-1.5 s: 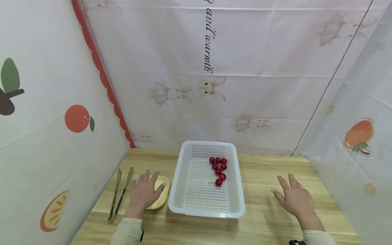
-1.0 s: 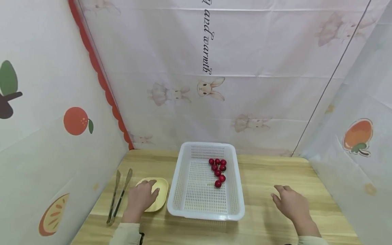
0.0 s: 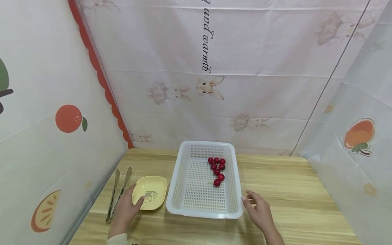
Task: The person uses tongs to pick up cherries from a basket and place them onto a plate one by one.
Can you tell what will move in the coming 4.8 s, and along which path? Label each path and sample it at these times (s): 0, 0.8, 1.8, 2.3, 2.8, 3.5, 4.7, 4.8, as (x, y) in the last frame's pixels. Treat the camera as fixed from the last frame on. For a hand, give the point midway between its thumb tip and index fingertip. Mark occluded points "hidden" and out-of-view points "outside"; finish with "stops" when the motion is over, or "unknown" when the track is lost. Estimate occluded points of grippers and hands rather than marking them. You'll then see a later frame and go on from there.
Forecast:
metal tongs: (118, 193) (118, 193) (118, 193) (118, 194) (117, 194) (115, 191) (122, 183) (124, 182)
left hand: (137, 190) (128, 192) (116, 201) (111, 206) (110, 206) (106, 198) (112, 191) (114, 189)
right hand: (241, 193) (235, 195) stops

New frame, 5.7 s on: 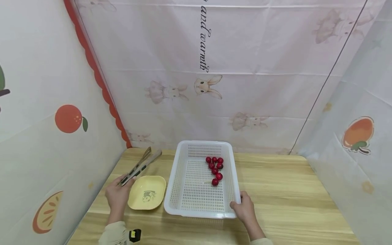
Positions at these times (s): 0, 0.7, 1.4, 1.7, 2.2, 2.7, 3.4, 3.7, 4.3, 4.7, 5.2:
metal tongs: (137, 168) (155, 161) (169, 160) (173, 160) (179, 158) (186, 159) (194, 159) (197, 159) (199, 160) (200, 160) (198, 157)
left hand: (128, 175) (146, 167) (161, 166) (164, 164) (171, 162) (178, 162) (188, 162) (190, 161) (192, 161) (190, 162) (188, 159)

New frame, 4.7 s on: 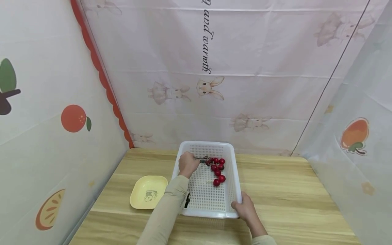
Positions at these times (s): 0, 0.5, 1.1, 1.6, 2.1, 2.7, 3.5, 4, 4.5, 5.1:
metal tongs: (202, 160) (200, 157) (198, 156) (193, 159) (187, 162) (175, 165) (157, 170) (145, 176) (140, 181) (137, 187)
red cherry: (209, 161) (208, 159) (207, 156) (204, 157) (201, 155) (190, 156) (176, 154) (166, 157) (161, 163) (158, 169)
left hand: (192, 162) (190, 159) (189, 158) (186, 160) (179, 164) (164, 169) (144, 176) (132, 182) (127, 188) (124, 193)

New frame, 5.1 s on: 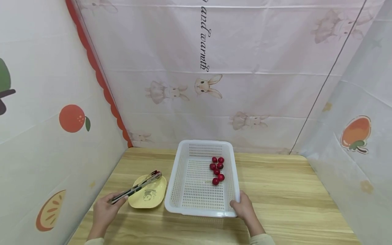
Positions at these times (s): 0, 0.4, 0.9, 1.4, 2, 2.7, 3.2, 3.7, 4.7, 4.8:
metal tongs: (136, 189) (136, 189) (139, 183) (144, 174) (151, 168) (166, 160) (175, 157) (186, 156) (198, 160) (199, 161)
red cherry: (156, 175) (138, 193) stops
left hand: (123, 195) (123, 196) (126, 189) (133, 180) (141, 173) (155, 164) (165, 161) (177, 159) (189, 160) (190, 161)

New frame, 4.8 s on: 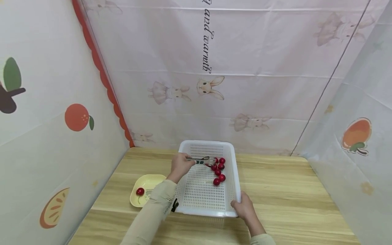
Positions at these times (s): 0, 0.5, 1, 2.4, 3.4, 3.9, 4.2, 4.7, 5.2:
metal tongs: (200, 161) (203, 164) (203, 161) (190, 165) (175, 166) (163, 166) (155, 168) (144, 174) (146, 177)
red cherry: (214, 167) (212, 167) (211, 164) (204, 162) (190, 161) (180, 158) (173, 159) hidden hidden
left hand: (191, 161) (195, 164) (195, 161) (181, 167) (165, 169) (153, 170) (145, 172) (133, 178) (136, 182)

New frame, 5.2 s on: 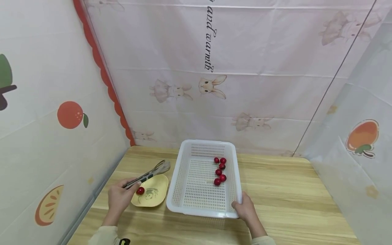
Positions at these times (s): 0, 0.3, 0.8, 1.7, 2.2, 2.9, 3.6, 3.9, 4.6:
metal tongs: (146, 176) (154, 175) (159, 172) (161, 170) (155, 171) (143, 180) (140, 183) (139, 179) (149, 168)
red cherry: hidden hidden (172, 165) (173, 165) (169, 164) (160, 170) (157, 174) (154, 194) (154, 194)
left hand: (136, 181) (145, 178) (153, 175) (155, 172) (146, 174) (133, 184) (128, 187) (128, 185) (140, 172)

